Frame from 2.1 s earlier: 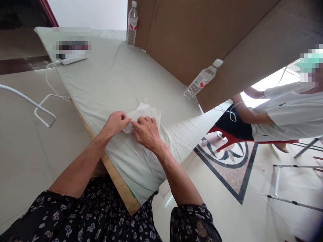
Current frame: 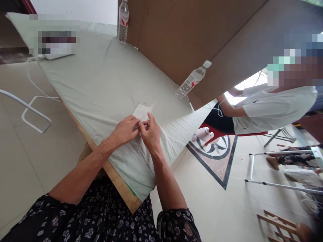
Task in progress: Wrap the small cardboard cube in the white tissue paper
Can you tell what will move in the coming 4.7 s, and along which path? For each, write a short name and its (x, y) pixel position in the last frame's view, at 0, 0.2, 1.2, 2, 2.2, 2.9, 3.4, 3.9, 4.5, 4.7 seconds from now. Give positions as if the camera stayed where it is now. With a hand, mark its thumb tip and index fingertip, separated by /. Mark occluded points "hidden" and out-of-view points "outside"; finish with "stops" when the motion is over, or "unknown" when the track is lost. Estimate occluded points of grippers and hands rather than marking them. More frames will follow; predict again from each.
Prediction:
white tissue paper: (143, 113) (142, 113) (141, 116) (142, 115) (139, 119) (137, 123) (136, 121) (136, 122) stops
left hand: (137, 127)/(140, 125) (137, 128)/(140, 117) (138, 127)/(137, 122) (138, 128)/(138, 119) (138, 128)/(134, 111) (135, 128)/(137, 119) (137, 128)/(137, 114) (137, 129)/(135, 111) (135, 125)/(133, 111) (135, 124)/(132, 111)
right hand: (140, 123)/(146, 112) (141, 126)/(141, 112) (148, 116)/(150, 115) (141, 111)/(141, 112) (139, 120)/(138, 121) (137, 121)/(136, 121) (138, 127)/(140, 120) (139, 127)/(146, 110) (135, 125)/(139, 114) (139, 118)/(141, 112)

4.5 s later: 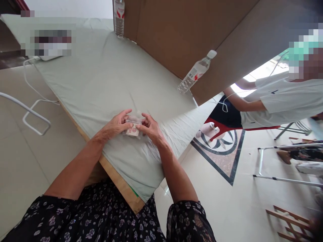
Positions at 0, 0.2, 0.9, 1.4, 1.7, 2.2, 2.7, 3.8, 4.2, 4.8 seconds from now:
white tissue paper: (134, 124) (135, 124) (133, 128) (134, 127) (135, 122) (137, 122) (135, 122) (140, 117) (143, 117) (139, 121)
small cardboard cube: (133, 130) (134, 129) (133, 129) (134, 126) (136, 121) (138, 122) (135, 121) hidden hidden (139, 124)
left hand: (135, 125)/(132, 110) (135, 124)/(132, 110) (135, 121)/(135, 111) (132, 121)/(131, 110) (130, 123)/(129, 106) (133, 129)/(132, 109) (133, 128)/(133, 108) (136, 128)/(138, 115) (139, 128)/(136, 116) (118, 116)/(117, 113)
right hand: (135, 125)/(140, 113) (139, 117)/(142, 110) (135, 135)/(131, 128) (132, 134)/(139, 110) (136, 127)/(140, 109) (142, 125)/(145, 111) (140, 121)/(138, 120) (154, 92)/(154, 101) (146, 116)/(146, 114) (161, 115)/(161, 111)

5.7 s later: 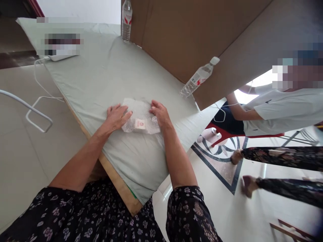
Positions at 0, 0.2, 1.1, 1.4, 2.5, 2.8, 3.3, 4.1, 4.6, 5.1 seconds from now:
white tissue paper: (141, 117) (140, 117) (141, 125) (141, 125) (141, 125) (141, 125) (141, 125) (141, 125) (143, 118) (144, 114)
small cardboard cube: (140, 125) (140, 125) (172, 119) (180, 124) (179, 124) (179, 123) (141, 124) stops
left hand: (130, 113)/(130, 111) (128, 118)/(128, 111) (128, 135)/(129, 120) (128, 135)/(130, 119) (132, 136)/(133, 119) (132, 140)/(133, 119) (131, 141)/(134, 118) (126, 150)/(132, 132) (136, 128)/(135, 129) (140, 124)/(137, 125)
right hand: (149, 106)/(149, 101) (152, 108)/(149, 107) (165, 123)/(170, 115) (178, 126)/(186, 119) (177, 123)/(186, 116) (174, 124)/(179, 120) (139, 131)/(139, 119) (145, 149)/(142, 141) (147, 129)/(147, 130) (145, 123)/(146, 126)

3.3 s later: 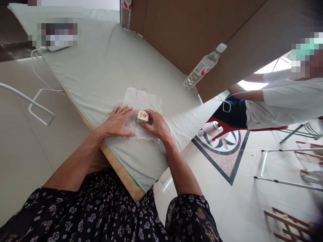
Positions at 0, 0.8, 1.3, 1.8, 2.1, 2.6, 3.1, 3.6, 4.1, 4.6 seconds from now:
white tissue paper: (143, 112) (143, 112) (146, 107) (147, 103) (147, 105) (149, 107) (147, 107) (144, 106) (152, 106) (159, 108)
left hand: (134, 133)/(136, 110) (129, 142)/(134, 124) (138, 120)/(137, 121) (143, 115)/(139, 117) (144, 115)/(139, 118) (144, 116)/(141, 114) (131, 113)/(131, 109) (129, 115)/(123, 109) (136, 113)/(132, 114) (138, 120)/(142, 121)
right hand: (141, 123)/(141, 111) (147, 140)/(144, 132) (149, 120)/(150, 122) (147, 115)/(148, 118) (147, 115)/(149, 118) (155, 115)/(152, 114) (140, 122)/(138, 118) (138, 120)/(139, 119) (139, 120)/(138, 114) (146, 124)/(141, 124)

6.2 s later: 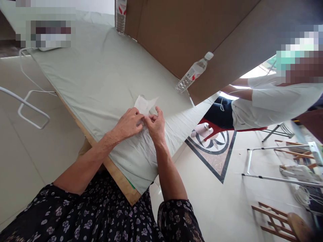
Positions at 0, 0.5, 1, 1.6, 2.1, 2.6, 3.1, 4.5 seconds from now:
white tissue paper: (145, 107) (141, 108) (142, 109) (140, 108) (141, 108) (139, 126) (137, 120) (138, 120)
left hand: (139, 123)/(143, 120) (136, 122)/(139, 111) (138, 121)/(139, 117) (139, 121)/(142, 117) (139, 121)/(140, 115) (135, 125)/(137, 117) (136, 124)/(140, 114) (138, 121)/(133, 105)
right hand: (143, 116)/(154, 105) (141, 125)/(141, 106) (149, 113)/(149, 105) (141, 106)/(143, 107) (141, 103)/(142, 105) (138, 130)/(136, 121) (141, 115)/(138, 118) (140, 119)/(144, 106)

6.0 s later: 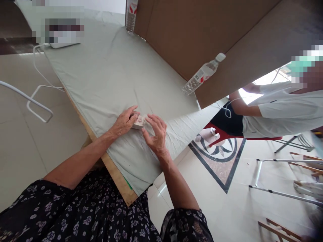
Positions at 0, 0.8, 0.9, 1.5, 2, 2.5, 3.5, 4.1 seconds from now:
white tissue paper: (138, 121) (140, 117) (140, 117) (136, 116) (141, 113) (145, 113) (146, 113) (141, 115)
left hand: (138, 115)/(137, 106) (135, 119)/(134, 102) (135, 119)/(134, 102) (137, 120)/(134, 104) (139, 122)/(138, 102) (141, 121)/(140, 109) (131, 113)/(130, 113) (119, 108)/(118, 106)
right hand: (140, 131)/(139, 122) (137, 123)/(142, 108) (139, 123)/(144, 109) (142, 116)/(140, 115) (146, 98)/(144, 101) (153, 86)/(152, 89) (156, 110)/(155, 112) (162, 111)/(164, 108)

